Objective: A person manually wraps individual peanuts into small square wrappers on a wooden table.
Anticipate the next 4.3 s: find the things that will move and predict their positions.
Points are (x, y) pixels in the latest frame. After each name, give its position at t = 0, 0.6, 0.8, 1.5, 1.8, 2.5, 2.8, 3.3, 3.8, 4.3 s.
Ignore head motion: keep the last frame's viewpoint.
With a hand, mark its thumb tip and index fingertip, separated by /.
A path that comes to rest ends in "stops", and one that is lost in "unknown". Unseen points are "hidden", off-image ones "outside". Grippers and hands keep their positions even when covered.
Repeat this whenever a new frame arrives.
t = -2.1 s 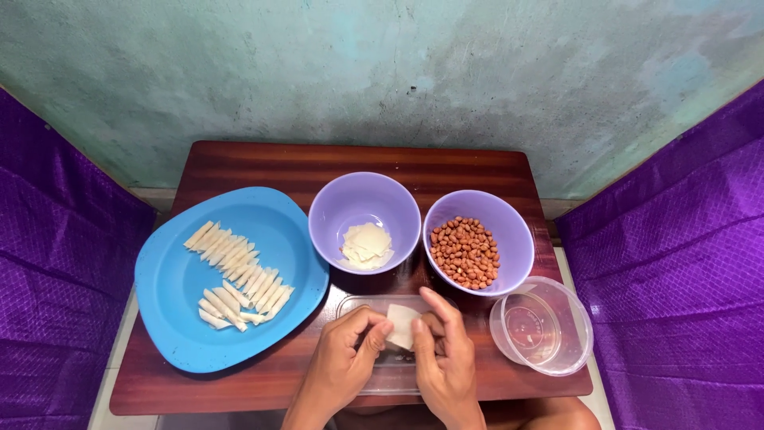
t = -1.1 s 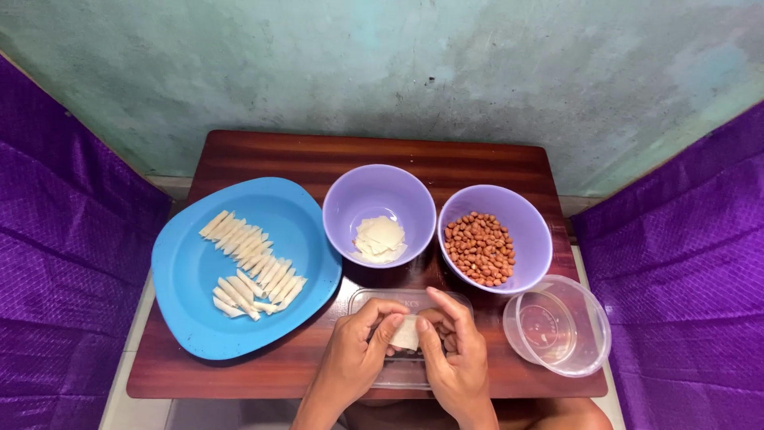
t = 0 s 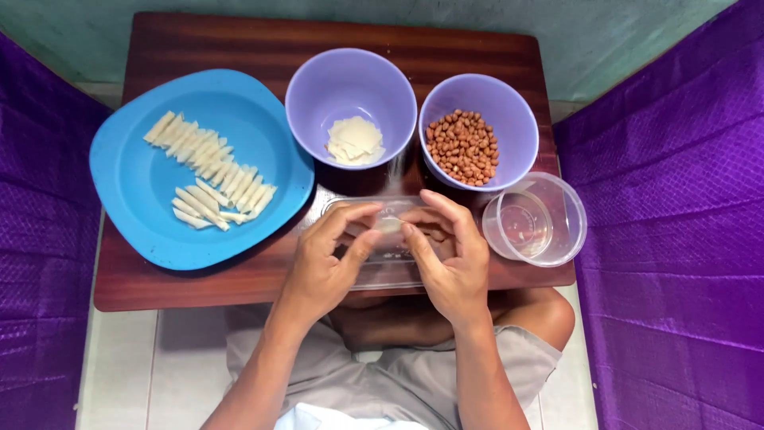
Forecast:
small square white wrapper: (389, 225) (388, 229) (388, 231) (390, 235) (394, 235) (414, 238) stops
left hand: (382, 228)/(384, 202) (381, 232)/(383, 216) (383, 236)/(383, 218) (385, 242)/(381, 224) (389, 242)/(379, 233) (447, 180)/(448, 172) (459, 189)/(462, 171) (444, 174)/(471, 133) (446, 170)/(472, 134) (472, 172)/(483, 161)
right hand: (405, 229)/(423, 191) (399, 239)/(403, 203) (408, 236)/(411, 201) (405, 238)/(410, 201) (411, 230)/(411, 202) (472, 150)/(468, 135) (527, 126)/(507, 122) (497, 161)/(491, 159) (492, 164)/(489, 158) (447, 230)/(434, 222)

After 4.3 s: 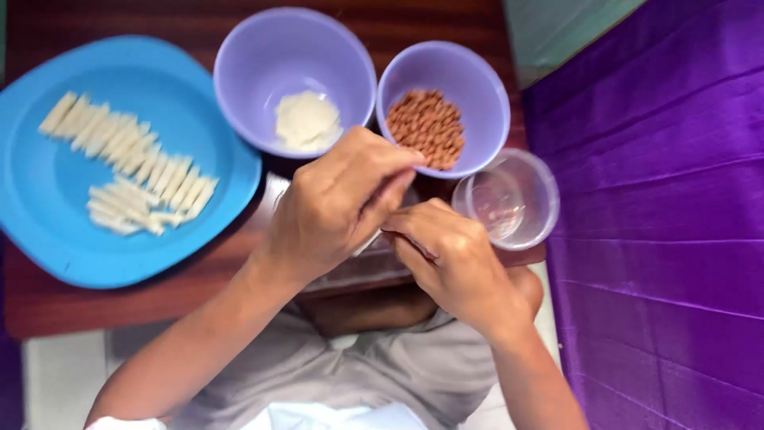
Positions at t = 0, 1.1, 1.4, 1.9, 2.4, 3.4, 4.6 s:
small square white wrapper: (368, 242) (350, 232) (351, 230) (349, 225) stops
pinch of reddish peanuts: (388, 232) (349, 251) (348, 248) hidden hidden hidden hidden
left hand: (412, 175)/(423, 161) (341, 252)/(342, 248) (339, 252)/(342, 247) (341, 249)/(341, 248) (341, 248)/(340, 246) (336, 242)/(343, 239) (338, 239)/(341, 240)
right hand: (395, 235)/(380, 228) (355, 252)/(347, 247) (357, 247)/(348, 245) (350, 242)/(342, 234) (354, 234)/(343, 234) (353, 241)/(347, 239) (348, 240)/(346, 239)

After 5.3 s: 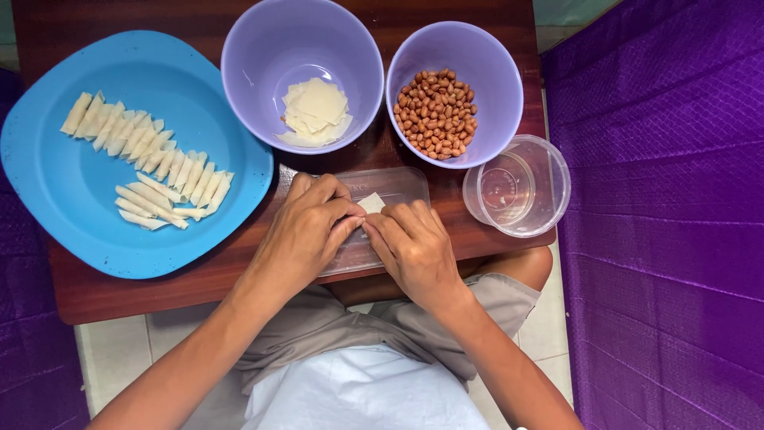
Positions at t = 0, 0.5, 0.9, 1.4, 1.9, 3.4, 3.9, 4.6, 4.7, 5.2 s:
small square white wrapper: (371, 205) (374, 205) (375, 203) (376, 203) (376, 215) (374, 236) (378, 239) (401, 229) (408, 226) (461, 220)
left hand: (357, 220)/(357, 221) (360, 217)/(360, 217) (362, 216)/(358, 216) (364, 215)/(363, 215) (371, 233)/(363, 190) (384, 250)/(370, 246) (375, 255)/(370, 247) (406, 237)/(404, 224) (413, 234)/(410, 223) (468, 232)/(460, 224)
right hand: (367, 222)/(367, 220) (371, 218)/(370, 218) (371, 220)/(369, 216) (369, 219)/(371, 215) (379, 224)/(382, 222) (388, 250)/(378, 240) (383, 251)/(376, 245) (414, 236)/(409, 233) (444, 242)/(436, 239) (561, 203)/(530, 194)

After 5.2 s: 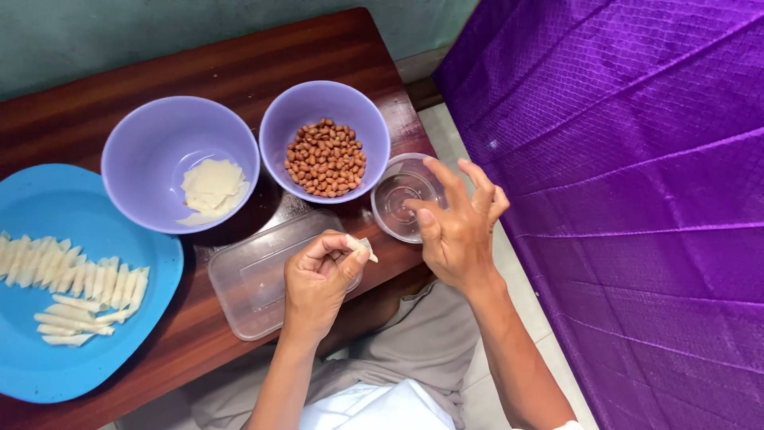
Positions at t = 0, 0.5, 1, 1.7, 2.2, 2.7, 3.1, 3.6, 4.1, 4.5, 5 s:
small square white wrapper: (362, 246) (366, 241) (365, 249) (359, 254) (368, 265) (354, 264) (361, 271) (347, 275) (346, 283) (336, 281) (332, 287)
left hand: (370, 254)/(363, 250) (373, 246)/(367, 243) (372, 253)/(366, 251) (365, 258)/(357, 256) (379, 271)/(374, 265) (372, 269)/(365, 264) (371, 274)/(362, 271) (365, 291)/(356, 279) (366, 297)/(358, 289) (354, 294)/(352, 288) (336, 293)/(347, 273)
right hand: (422, 205)/(410, 205) (416, 202)/(410, 211) (427, 271)/(373, 244) (415, 292)/(372, 255) (378, 264)/(373, 254) (373, 295)/(356, 267) (387, 300)/(366, 264) (381, 299)/(356, 281) (367, 301)/(355, 279) (361, 303)/(348, 287) (343, 296)/(338, 293)

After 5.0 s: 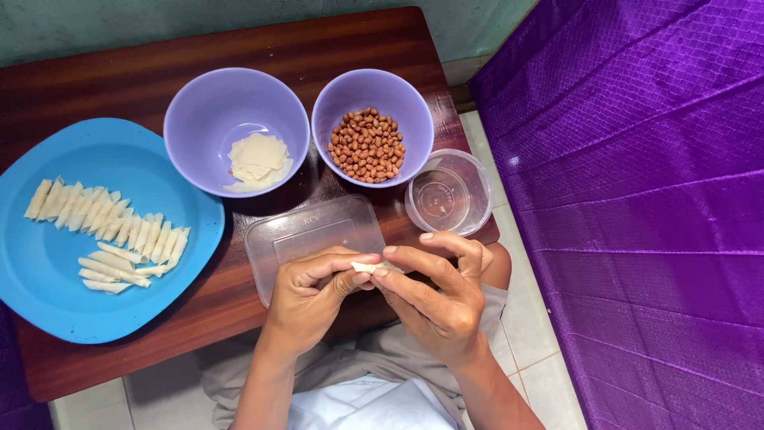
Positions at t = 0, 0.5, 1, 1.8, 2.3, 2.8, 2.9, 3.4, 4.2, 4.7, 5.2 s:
small square white wrapper: (368, 268) (356, 263) (108, 285) (67, 266) (46, 256) stops
small square white wrapper: hidden hidden hidden hidden hidden (218, 166) (216, 199) (262, 260) (297, 247) (300, 253) (302, 259)
left hand: (367, 276)/(378, 259) (356, 275)/(366, 264) (52, 297)/(59, 280) (26, 231)/(14, 215) (228, 169)/(234, 164) (195, 174)/(209, 151) (190, 197)/(207, 183) (259, 249)/(263, 238) (293, 254)/(288, 232) (295, 260)/(290, 237) (296, 262)/(293, 244)
right hand: (374, 279)/(373, 274) (362, 277)/(366, 267) (106, 290)/(115, 286) (180, 214)/(169, 215) (262, 199)/(257, 163) (264, 201)/(259, 171) (273, 198)/(267, 171) (276, 240)/(275, 206) (313, 231)/(295, 214) (312, 234)/(293, 222) (320, 230)/(296, 219)

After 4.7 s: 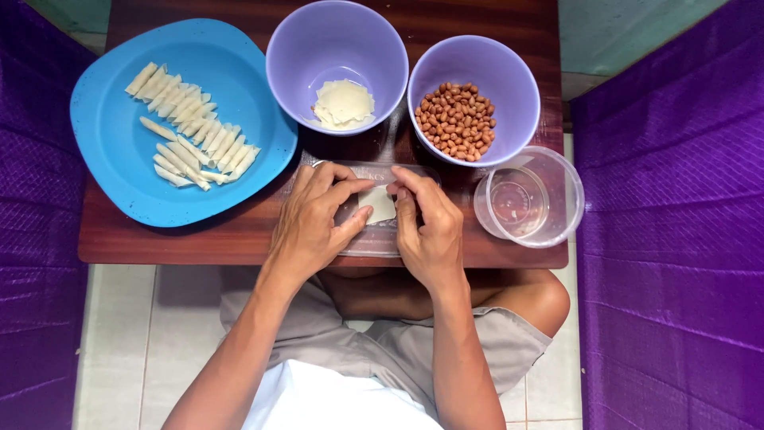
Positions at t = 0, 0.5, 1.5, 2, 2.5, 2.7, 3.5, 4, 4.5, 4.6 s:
left hand: (367, 211)/(370, 186) (367, 213)/(371, 195) (339, 275)/(374, 233) (353, 268)/(367, 222) (357, 275)/(369, 226) (357, 275)/(366, 227) (362, 238)/(372, 187) (367, 205)/(367, 196) (356, 221)/(373, 213) (357, 230)/(375, 222)
right hand: (400, 188)/(387, 168) (409, 187)/(391, 166) (359, 249)/(375, 226) (351, 262)/(377, 222) (352, 269)/(372, 226) (351, 272)/(370, 232) (358, 232)/(372, 190) (365, 216)/(377, 180) (382, 230)/(380, 214) (373, 243)/(376, 227)

